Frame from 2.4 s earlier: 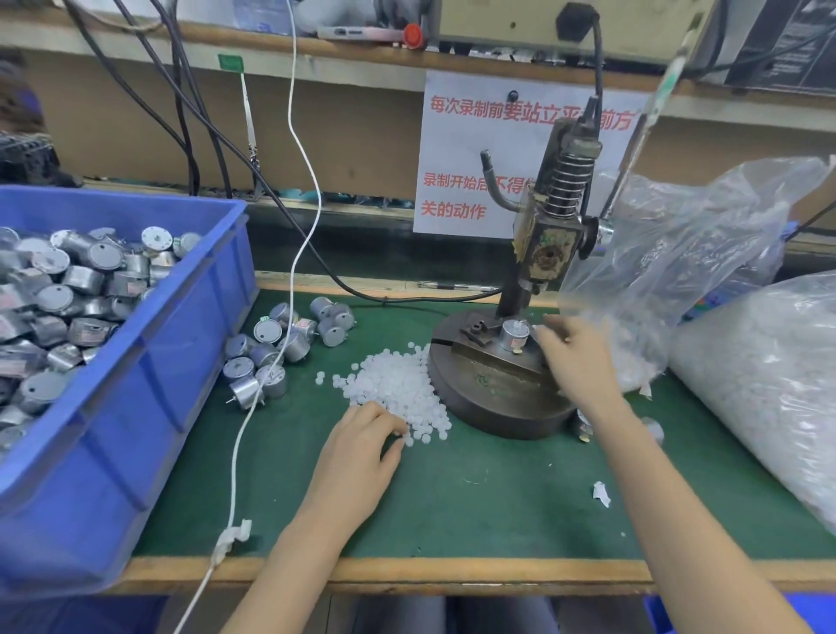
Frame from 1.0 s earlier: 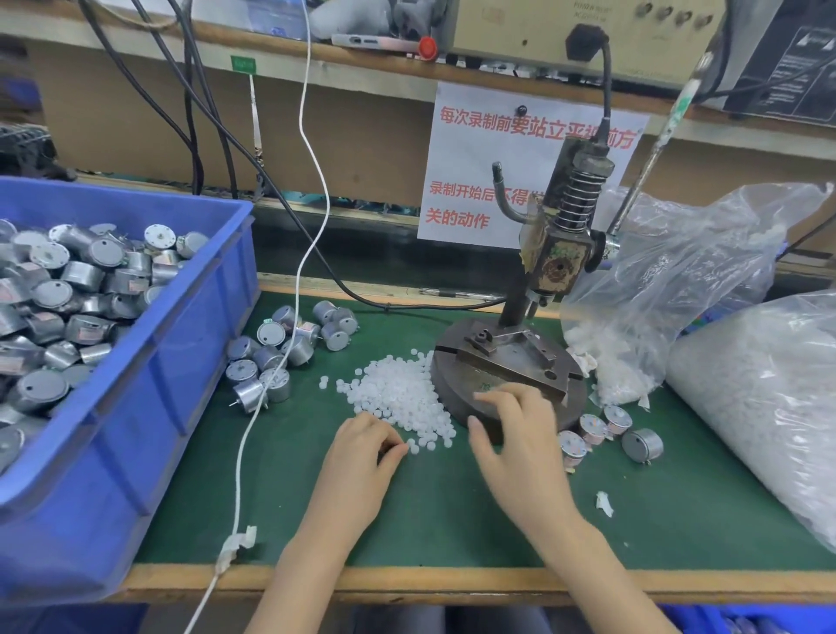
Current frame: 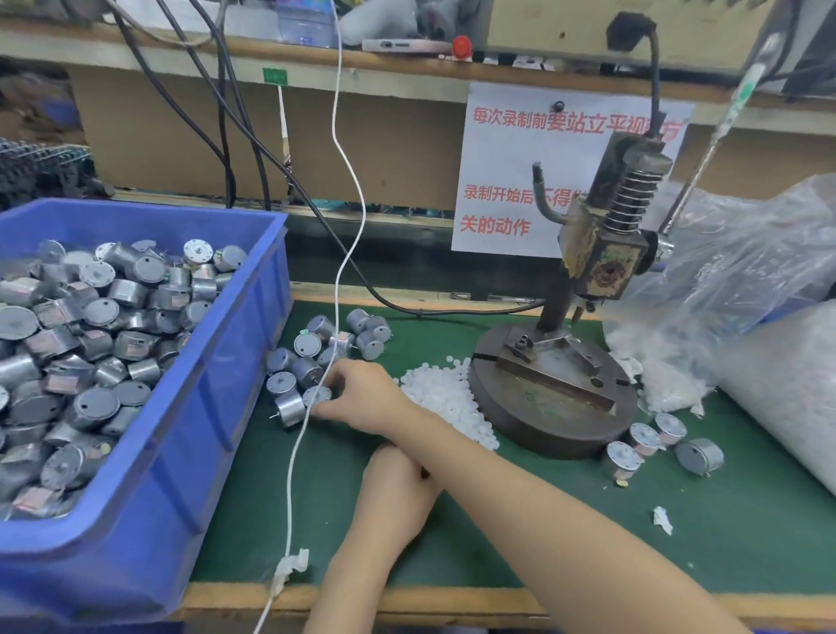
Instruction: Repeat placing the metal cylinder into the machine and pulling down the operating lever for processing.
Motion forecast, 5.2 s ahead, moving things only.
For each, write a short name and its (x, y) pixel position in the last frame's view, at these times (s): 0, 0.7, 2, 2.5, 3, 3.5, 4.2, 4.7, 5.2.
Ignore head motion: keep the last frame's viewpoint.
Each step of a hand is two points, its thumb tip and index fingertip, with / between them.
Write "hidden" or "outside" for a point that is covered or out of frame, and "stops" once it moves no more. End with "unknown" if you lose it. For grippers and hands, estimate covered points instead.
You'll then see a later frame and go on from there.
small metal cylinder motor: (317, 399) (459, 416) hidden hidden hidden (557, 402) (571, 356) stops
left hand: (428, 453)/(433, 444) (439, 446)/(448, 452) (415, 437)/(424, 448) (410, 435)/(419, 446) (410, 436)/(422, 448) (416, 434)/(424, 448) stops
right hand: (309, 406)/(326, 394) (426, 424)/(448, 413) (431, 449)/(429, 400) (427, 455)/(424, 405) (424, 454)/(422, 402) (534, 400)/(551, 366) (556, 353)/(566, 334) (551, 346)/(571, 329) (541, 342)/(572, 332)

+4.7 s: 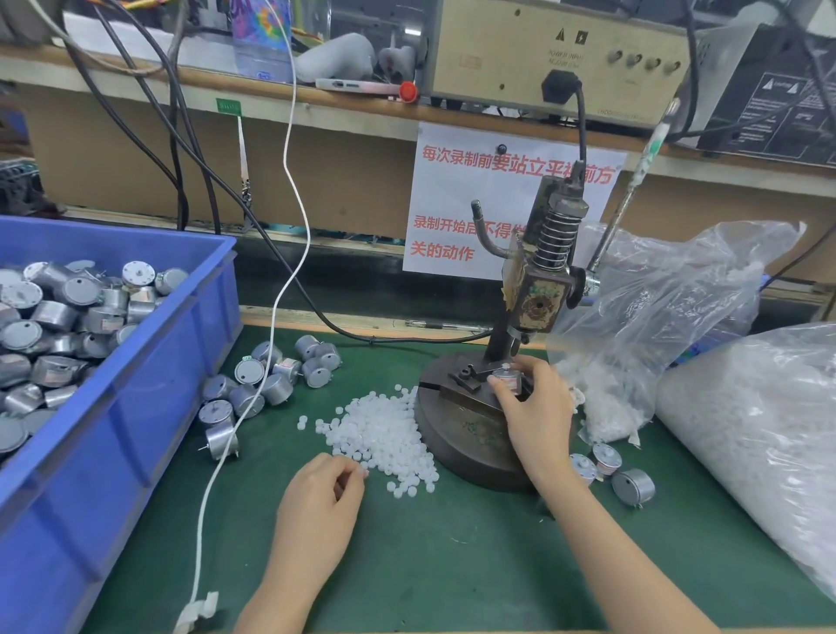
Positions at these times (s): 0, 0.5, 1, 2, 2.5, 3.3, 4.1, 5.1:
small metal cylinder motor: (507, 380) (509, 380) (503, 381) (503, 381) (493, 388) (512, 499) stops
small metal cylinder motor: (277, 388) (277, 388) (277, 388) (277, 388) (277, 388) (277, 388) (275, 390) (384, 453)
left hand: (357, 462)/(363, 479) (358, 463)/(365, 480) (357, 463)/(365, 479) (390, 483)/(387, 487) (366, 482)/(379, 478) (369, 484)/(382, 483) (372, 479)/(352, 498) (371, 469)/(381, 476)
right hand: (493, 376)/(512, 359) (484, 372)/(514, 362) (515, 359)/(565, 322) (585, 334)/(614, 298) (487, 384)/(492, 364) (486, 534)/(502, 483) (272, 405)/(271, 370) (378, 440)/(373, 424)

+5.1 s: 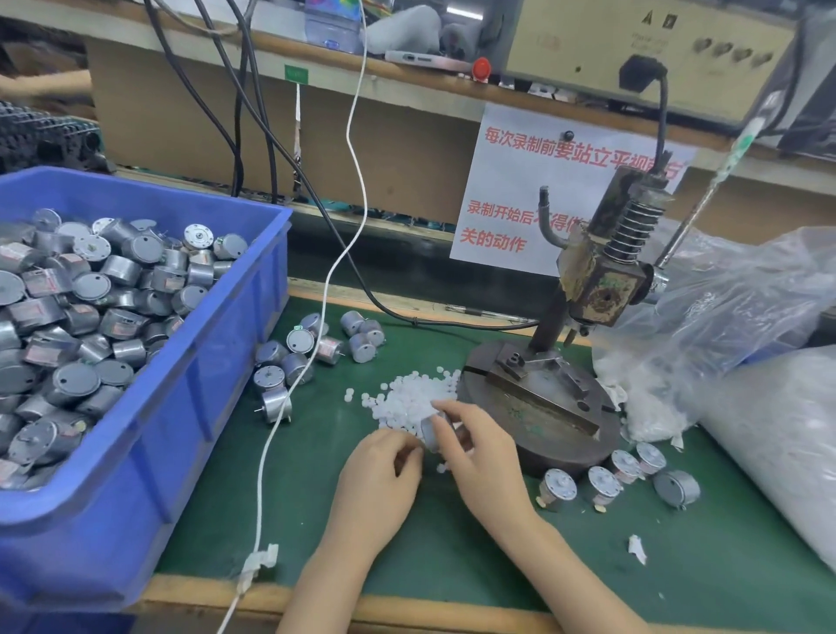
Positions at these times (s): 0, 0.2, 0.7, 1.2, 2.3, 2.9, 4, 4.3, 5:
small metal cylinder motor: (435, 431) (430, 454) (423, 465) (417, 466) hidden (436, 457) (531, 406) (577, 384) (554, 370)
left hand: (418, 446)/(429, 453) (405, 443)/(418, 446) (404, 442)/(418, 449) (403, 442)/(417, 451) (401, 437)/(416, 455) (392, 425)/(403, 434) (415, 419)/(409, 421) stops
right hand: (429, 419)/(424, 403) (430, 437)/(417, 411) (422, 450)/(412, 408) (412, 465)/(407, 423) (407, 462)/(402, 410) (406, 468)/(401, 430) (499, 400)/(514, 393) (554, 378)/(565, 368) (551, 374)/(556, 364)

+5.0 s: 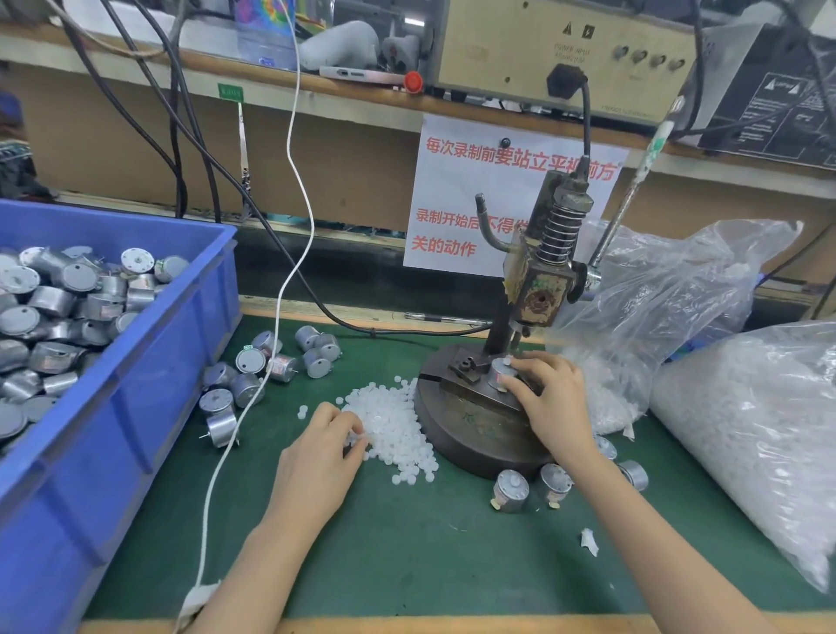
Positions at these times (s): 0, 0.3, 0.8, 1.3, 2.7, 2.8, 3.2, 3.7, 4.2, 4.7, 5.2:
metal press lever with green tape: (636, 180) (636, 180) (639, 179) (703, 230) (690, 184) (695, 185) (693, 188) (698, 239) (689, 194) (635, 178) (635, 178)
left hand: (365, 431)/(359, 435) (363, 432)/(356, 437) (360, 429)/(356, 437) (359, 430)/(356, 437) (367, 433)/(363, 430) (368, 426)/(369, 418) (525, 408)/(507, 355) (519, 407)/(506, 359) (459, 400)/(456, 355) (376, 434)/(376, 421) (365, 456)/(367, 449)
right hand: (503, 375)/(508, 365) (543, 366)/(538, 337) (607, 220)/(607, 206) (634, 230)/(650, 248) (652, 189)/(633, 205) (653, 192)/(635, 214) (655, 193)/(637, 221) (649, 228)/(637, 255) (634, 209)/(631, 216) (563, 350)/(559, 332) (491, 379)/(511, 366)

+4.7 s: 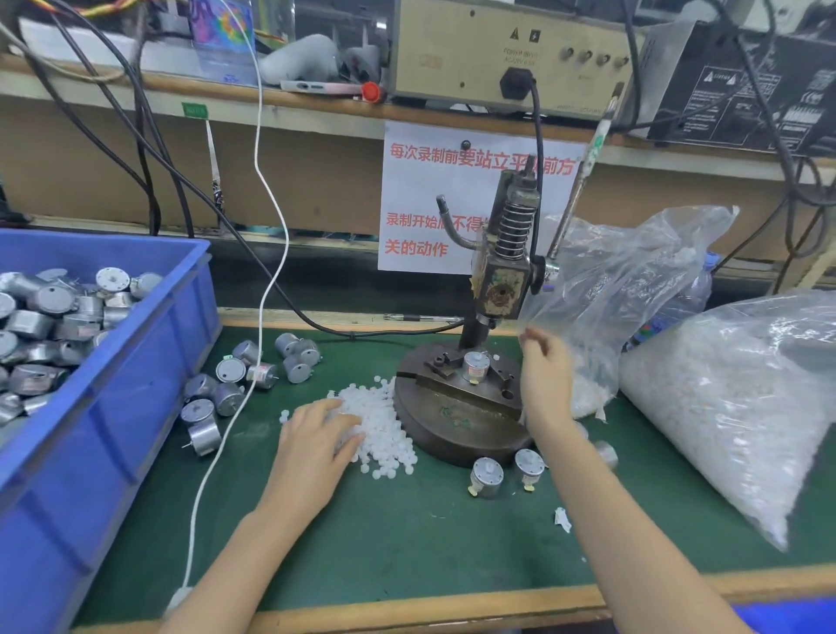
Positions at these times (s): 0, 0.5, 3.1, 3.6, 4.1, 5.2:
small metal cylinder motor: (475, 365) (473, 369) (456, 472) stops
small metal cylinder motor: (205, 437) (205, 437) (353, 411) (368, 460) (356, 472) hidden
left hand: (356, 433)/(356, 421) (346, 455)/(347, 448) unknown
right hand: (530, 340)/(527, 323) (464, 372)/(484, 359) (342, 429)/(354, 398) (365, 461)/(366, 410) (354, 462)/(345, 416) (342, 494)/(328, 444)

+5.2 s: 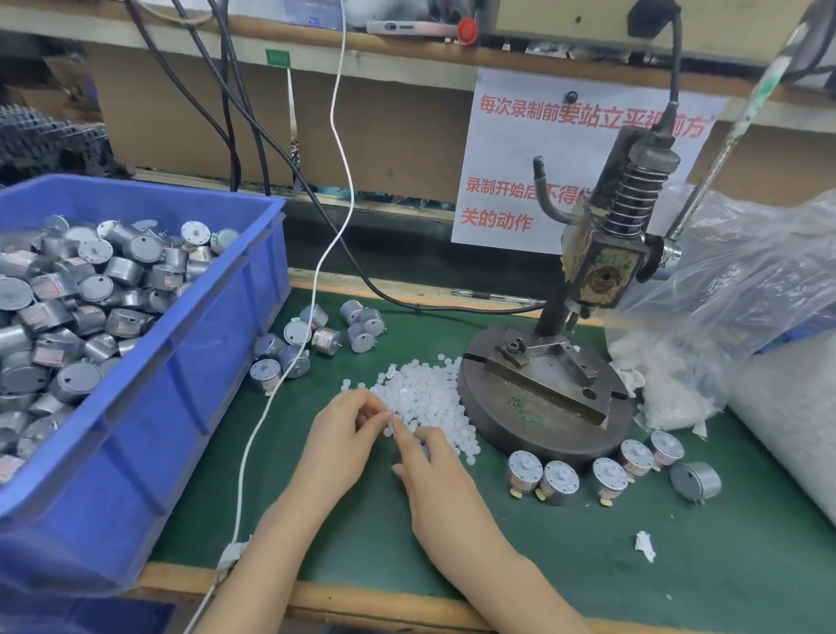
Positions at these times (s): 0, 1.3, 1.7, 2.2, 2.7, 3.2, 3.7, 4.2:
small metal cylinder motor: hidden (425, 440) (446, 421) (554, 357) stops
metal press lever with green tape: (737, 131) (737, 131) (737, 131) (737, 131) (737, 131) (766, 126) (810, 178) (739, 132)
right hand: (399, 474)/(388, 420) (399, 456)/(410, 422) (416, 424)/(447, 413) (539, 358)/(552, 335) (626, 343)/(639, 313) (712, 164)/(726, 135) (710, 238)/(736, 210) (540, 355)/(558, 336)

